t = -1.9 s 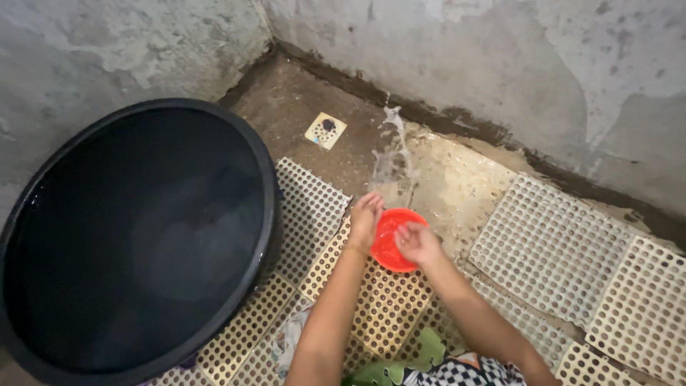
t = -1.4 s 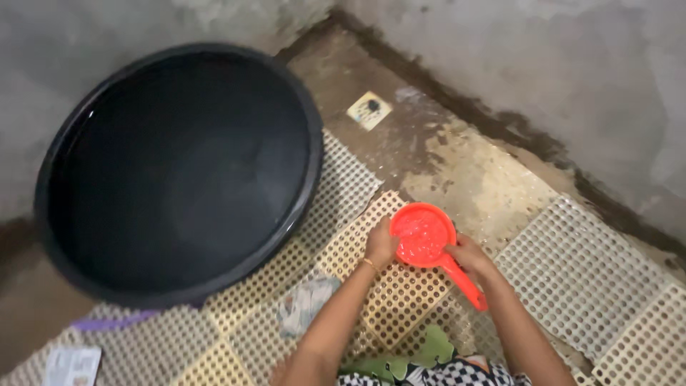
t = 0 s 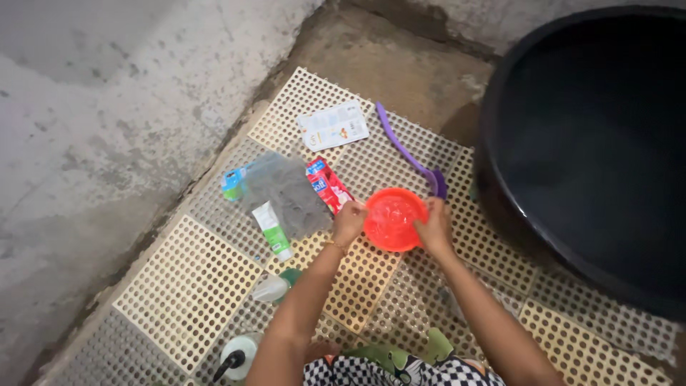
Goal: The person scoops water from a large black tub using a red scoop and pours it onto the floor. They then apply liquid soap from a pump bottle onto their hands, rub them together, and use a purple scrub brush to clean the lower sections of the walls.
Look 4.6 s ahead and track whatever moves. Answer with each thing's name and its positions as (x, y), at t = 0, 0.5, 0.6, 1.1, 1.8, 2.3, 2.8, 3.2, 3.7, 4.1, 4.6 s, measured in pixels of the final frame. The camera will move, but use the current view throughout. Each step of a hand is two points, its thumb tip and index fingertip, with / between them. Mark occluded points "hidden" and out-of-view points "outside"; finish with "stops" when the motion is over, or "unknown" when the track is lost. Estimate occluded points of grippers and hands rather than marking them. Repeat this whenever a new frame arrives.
red plastic water scoop: (396, 220) (398, 223) (398, 223) (398, 223) (403, 217) (316, 193) (116, 141) (264, 201) (282, 174) (263, 177) (205, 221)
purple long-handled scrub brush: (415, 161) (415, 161) (415, 161) (415, 161) (415, 161) (415, 161) (415, 161) (415, 161) (415, 161) (400, 155) (420, 131)
left hand: (364, 209)/(360, 209) (344, 190)/(354, 187) (347, 186)/(357, 183) (357, 184)/(375, 180) (337, 184)/(345, 187) (250, 184)/(250, 183) (153, 162)/(156, 163) (203, 205)/(204, 217) (287, 187)/(285, 171) (254, 190)/(256, 165) (191, 223)/(195, 202)
right hand: (416, 222)/(426, 210) (409, 201)/(399, 193) (405, 188)/(394, 181) (399, 193)/(391, 187) (420, 234)/(421, 244) (348, 214)/(354, 221) (192, 172)/(196, 171) (317, 223)/(321, 225) (338, 215)/(342, 216) (400, 179)/(403, 177) (427, 161)/(422, 158)

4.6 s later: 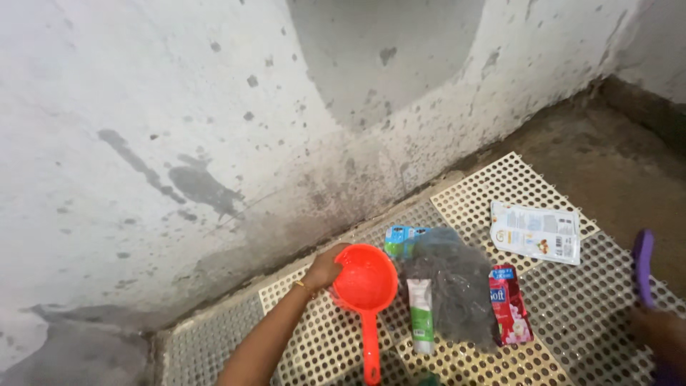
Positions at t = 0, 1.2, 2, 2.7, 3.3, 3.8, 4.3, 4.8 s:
red plastic water scoop: (363, 281) (327, 291) (327, 291) (327, 291) (327, 291) (327, 291) (327, 291) (332, 284)
purple long-handled scrub brush: (646, 300) (359, 176) (328, 203) (335, 183) (344, 210) (358, 183) (330, 214) (351, 217)
left hand: (341, 265)/(352, 246) (307, 271)/(305, 259) (299, 238)/(301, 233) (292, 226)/(293, 217) (299, 225)/(298, 207) (285, 233)/(291, 199) (315, 281)/(291, 275) (345, 311)/(347, 326)
right hand: (632, 333)/(622, 324) (350, 186)/(347, 166) (334, 211)/(328, 197) (330, 199)/(325, 181) (344, 204)/(341, 183) (349, 184)/(355, 164) (331, 208)/(328, 189) (346, 215)/(330, 203)

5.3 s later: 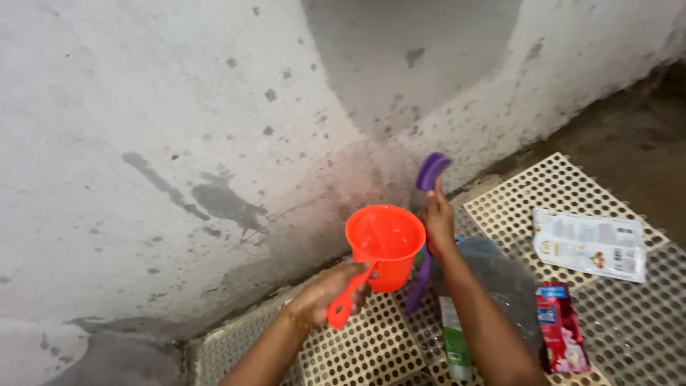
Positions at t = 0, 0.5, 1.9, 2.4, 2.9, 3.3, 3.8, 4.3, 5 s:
red plastic water scoop: (384, 247) (427, 190) (367, 241) (355, 238) (352, 243) (341, 253) (317, 280) (292, 297) (281, 313)
purple long-handled scrub brush: (431, 214) (477, 241) (470, 183) (468, 169) (441, 176) (447, 178) (404, 181) (359, 213) (339, 213)
left hand: (361, 264)/(369, 274) (398, 185)/(410, 197) (336, 268)/(342, 276) (317, 273)/(319, 282) (321, 269)/(325, 278) (313, 278)/(317, 287) (300, 302)/(306, 309) (288, 315)/(296, 320) (289, 333)/(298, 332)
right hand: (427, 193)/(434, 177) (475, 216)/(481, 205) (468, 154)/(462, 157) (473, 142)/(468, 147) (446, 150)/(451, 143) (443, 155)/(437, 159) (404, 170)/(406, 160) (344, 200)/(358, 212) (309, 217)/(327, 218)

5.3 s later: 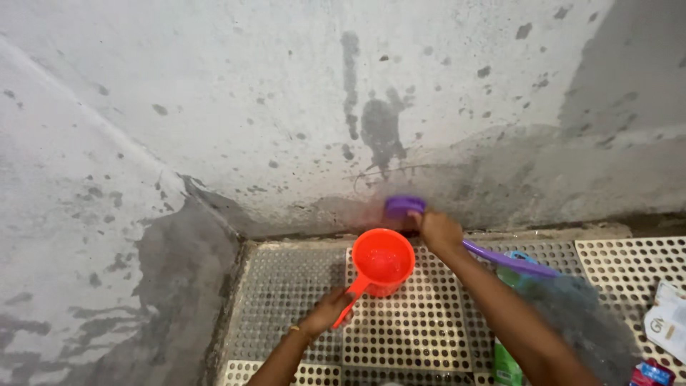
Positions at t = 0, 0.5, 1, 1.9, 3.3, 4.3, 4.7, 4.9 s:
red plastic water scoop: (382, 263) (341, 281) stops
purple long-handled scrub brush: (448, 235) (441, 223) (436, 207) (435, 242) (430, 225) (438, 234) (447, 235) (478, 233)
left hand: (349, 289)/(353, 297) (309, 308)/(314, 310) (310, 264)/(306, 256) (316, 256)/(313, 250) (444, 226)/(451, 227) (430, 222)/(433, 225) (408, 220)/(416, 227) (433, 232)/(440, 239)
right hand: (410, 208)/(425, 214) (407, 203)/(424, 214) (407, 197)/(422, 210) (396, 220)/(411, 233) (482, 270)/(483, 262) (484, 282)/(489, 270) (478, 269)/(489, 260) (508, 266)/(528, 261)

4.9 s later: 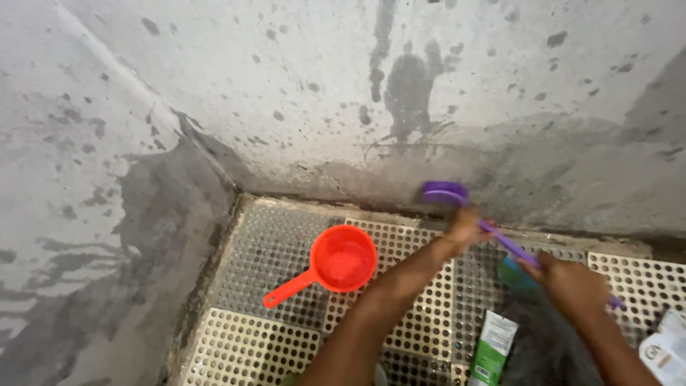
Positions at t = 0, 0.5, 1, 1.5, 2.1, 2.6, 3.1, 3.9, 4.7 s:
purple long-handled scrub brush: (491, 231) (475, 237) (407, 229) (437, 244) (441, 244) (491, 248) (435, 240) (500, 253) (492, 255)
left hand: (442, 221)/(448, 229) (470, 222)/(476, 226) (454, 235)/(457, 237) (412, 212)/(413, 214) (427, 219)/(426, 221) (481, 220)/(479, 222) (425, 219)/(421, 221) (495, 241)/(488, 240) (458, 275)/(453, 275)
right hand: (518, 270)/(539, 270) (491, 266)/(512, 268) (426, 253)/(445, 255) (450, 263)/(468, 267) (454, 266)/(475, 269) (498, 270)/(519, 279) (441, 259)/(458, 264) (512, 274)/(532, 284) (481, 251)/(470, 256)

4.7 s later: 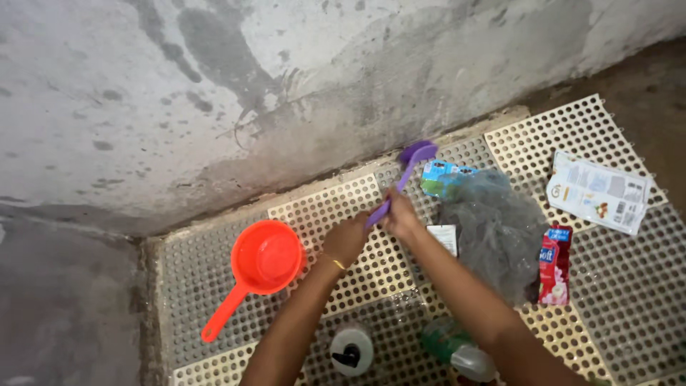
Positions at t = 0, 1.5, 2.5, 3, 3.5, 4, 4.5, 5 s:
purple long-handled scrub brush: (400, 186) (380, 177) (375, 161) (412, 121) (430, 126) (408, 128) (297, 160) (284, 170)
left hand: (376, 221)/(375, 222) (343, 206)/(335, 206) (348, 206)/(337, 218) (378, 190)/(377, 207) (381, 189)/(374, 204) (378, 207)/(368, 214) (367, 193)/(378, 197) (369, 183)/(378, 181)
right hand: (393, 186)/(387, 195) (394, 158)/(390, 159) (401, 137)/(389, 142) (420, 107)/(409, 113) (438, 108)/(428, 114) (408, 111)/(398, 120) (279, 159)/(291, 151) (269, 176)/(282, 172)

